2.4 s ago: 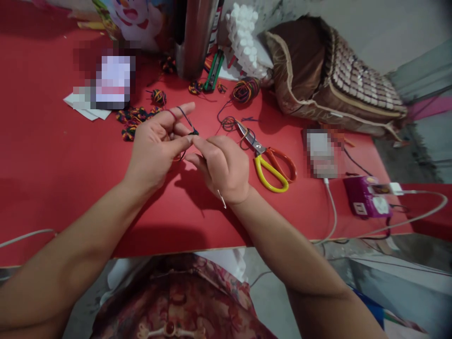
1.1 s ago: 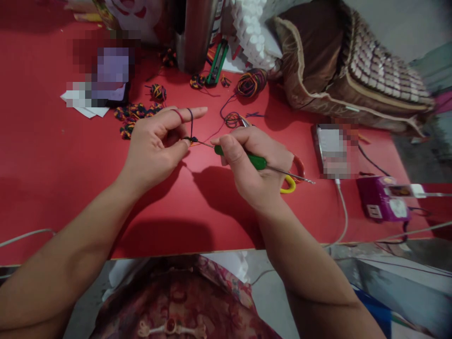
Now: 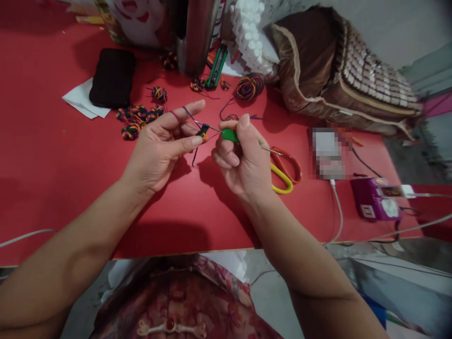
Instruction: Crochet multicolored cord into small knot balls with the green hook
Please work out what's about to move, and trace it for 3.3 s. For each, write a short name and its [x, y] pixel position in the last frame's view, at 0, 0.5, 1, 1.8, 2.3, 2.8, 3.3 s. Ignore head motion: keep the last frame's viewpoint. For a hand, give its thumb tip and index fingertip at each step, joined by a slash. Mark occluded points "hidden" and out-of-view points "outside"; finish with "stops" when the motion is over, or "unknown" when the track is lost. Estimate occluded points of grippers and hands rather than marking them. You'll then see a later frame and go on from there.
green-handled crochet hook: [234, 137] [232, 141] [236, 141] [234, 147] [231, 141] [226, 148] [224, 153]
left hand: [210, 142]/[203, 106] [210, 142]/[202, 108] [214, 142]/[201, 105] [214, 142]/[204, 109] [211, 133]/[203, 105] [210, 133]/[196, 115] [208, 134]/[194, 107]
right hand: [246, 101]/[219, 125] [243, 106]/[212, 134] [248, 110]/[220, 121] [243, 126]/[213, 134] [236, 110]/[215, 125] [216, 135]/[201, 130] [213, 143]/[197, 129]

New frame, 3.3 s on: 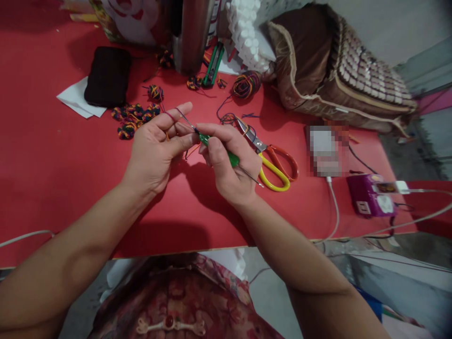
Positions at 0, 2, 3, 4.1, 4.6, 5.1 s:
green-handled crochet hook: [220, 151] hidden [227, 135] [232, 147] [240, 144] [245, 142]
multicolored crochet piece with trailing cord: [196, 133] [184, 137] [194, 123] [202, 158] stops
left hand: [205, 132]/[190, 105] [186, 141]/[195, 112] [200, 128]/[191, 97] [207, 165]/[212, 131] stops

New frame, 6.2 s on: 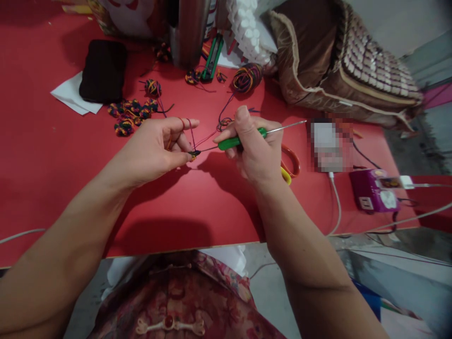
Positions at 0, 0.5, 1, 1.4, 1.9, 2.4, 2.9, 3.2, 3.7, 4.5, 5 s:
green-handled crochet hook: [243, 139] [240, 143] [243, 145] [229, 146] [211, 170] [206, 172] [219, 171] [240, 150] [243, 150] [249, 142] [240, 140]
multicolored crochet piece with trailing cord: [195, 154] [193, 151] [193, 140] [185, 130] [191, 128] [190, 129] [184, 129] [188, 136] [188, 140] [188, 140] [199, 141]
left hand: [197, 159]/[204, 129] [196, 152]/[202, 125] [195, 144]/[197, 114] [193, 137]/[187, 107] [202, 130]/[190, 93] [200, 138]/[194, 104] [193, 133]/[195, 91] [197, 138]/[196, 117] [192, 145]/[204, 108] [190, 144]/[207, 88] [207, 142]/[204, 99]
right hand: [243, 100]/[218, 141] [235, 108]/[211, 143] [240, 113]/[210, 137] [207, 135]/[195, 137] [186, 157]/[182, 138] [183, 155]/[183, 140] [191, 157]/[186, 147] [221, 131]/[206, 144] [223, 127]/[208, 144] [242, 113]/[220, 134] [240, 109]/[213, 135]

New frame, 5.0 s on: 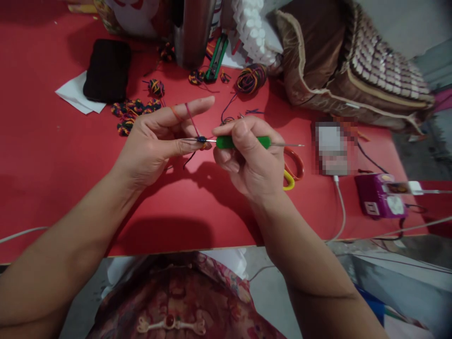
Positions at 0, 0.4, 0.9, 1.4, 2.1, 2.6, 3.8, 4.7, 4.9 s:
green-handled crochet hook: [244, 142] [245, 136] [234, 135] [234, 139] [239, 137] [232, 138] [236, 130] [225, 148] [229, 147]
multicolored crochet piece with trailing cord: [202, 142] [205, 131] [199, 129] [200, 137] [207, 131] [200, 133] [205, 125] [204, 134] [203, 130]
left hand: [210, 144]/[208, 100] [212, 137]/[205, 95] [205, 129]/[195, 92] [206, 138]/[199, 86] [213, 136]/[198, 88] [208, 126]/[192, 79] [209, 129]/[194, 90] [207, 128]/[192, 99] [204, 127]/[189, 91]
right hand: [245, 111]/[216, 136] [256, 99]/[221, 122] [231, 105]/[215, 124] [224, 120]/[215, 133] [234, 109]/[219, 118] [225, 116]/[211, 132] [246, 94]/[222, 111] [218, 134]/[201, 123] [219, 143]/[203, 117]

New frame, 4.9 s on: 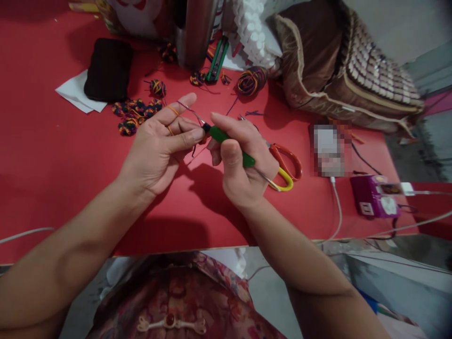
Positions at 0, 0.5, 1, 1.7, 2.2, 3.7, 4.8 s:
green-handled crochet hook: [232, 148] [243, 141] [257, 142] [243, 136] [237, 134] [235, 149] [241, 142]
multicolored crochet piece with trailing cord: [206, 131] [195, 125] [193, 127] [200, 133] [203, 121] [201, 134] [205, 126]
left hand: [206, 127]/[191, 92] [205, 123]/[187, 88] [200, 128]/[192, 92] [212, 133]/[201, 94] [213, 124]/[195, 85] [213, 136]/[199, 85] [193, 114]/[185, 92]
right hand: [222, 144]/[207, 118] [237, 120]/[219, 118] [250, 113]/[229, 126] [261, 100]/[221, 120] [242, 108]/[219, 113] [213, 138]/[203, 129] [226, 124]/[211, 119]

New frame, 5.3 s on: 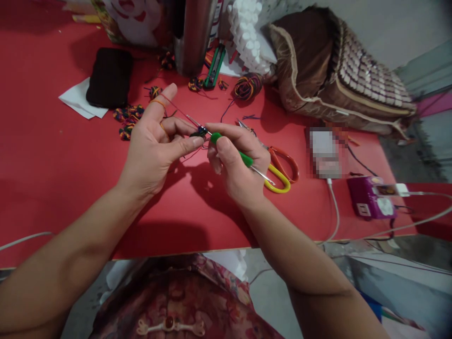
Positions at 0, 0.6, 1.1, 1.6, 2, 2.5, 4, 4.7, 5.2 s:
green-handled crochet hook: [232, 151] [219, 154] [226, 136] [239, 147] [246, 145] [247, 143] [242, 149] [211, 165] [224, 168]
multicolored crochet piece with trailing cord: [201, 133] [198, 139] [200, 134] [206, 159] [204, 157] [202, 154] [195, 143] [194, 136] [191, 134]
left hand: [207, 140]/[183, 86] [210, 142]/[179, 76] [205, 142]/[187, 90] [208, 168]/[213, 112] [206, 165]/[212, 108] [204, 162]/[209, 102] [199, 145]/[191, 101] [202, 146]/[188, 113] [203, 135]/[188, 74]
right hand: [216, 137]/[207, 127] [207, 149]/[192, 136] [229, 120]/[209, 122] [245, 99]/[223, 148] [244, 106]/[229, 144] [245, 99]/[236, 147] [229, 117]/[217, 146] [181, 161]/[181, 149] [199, 156]/[191, 147]

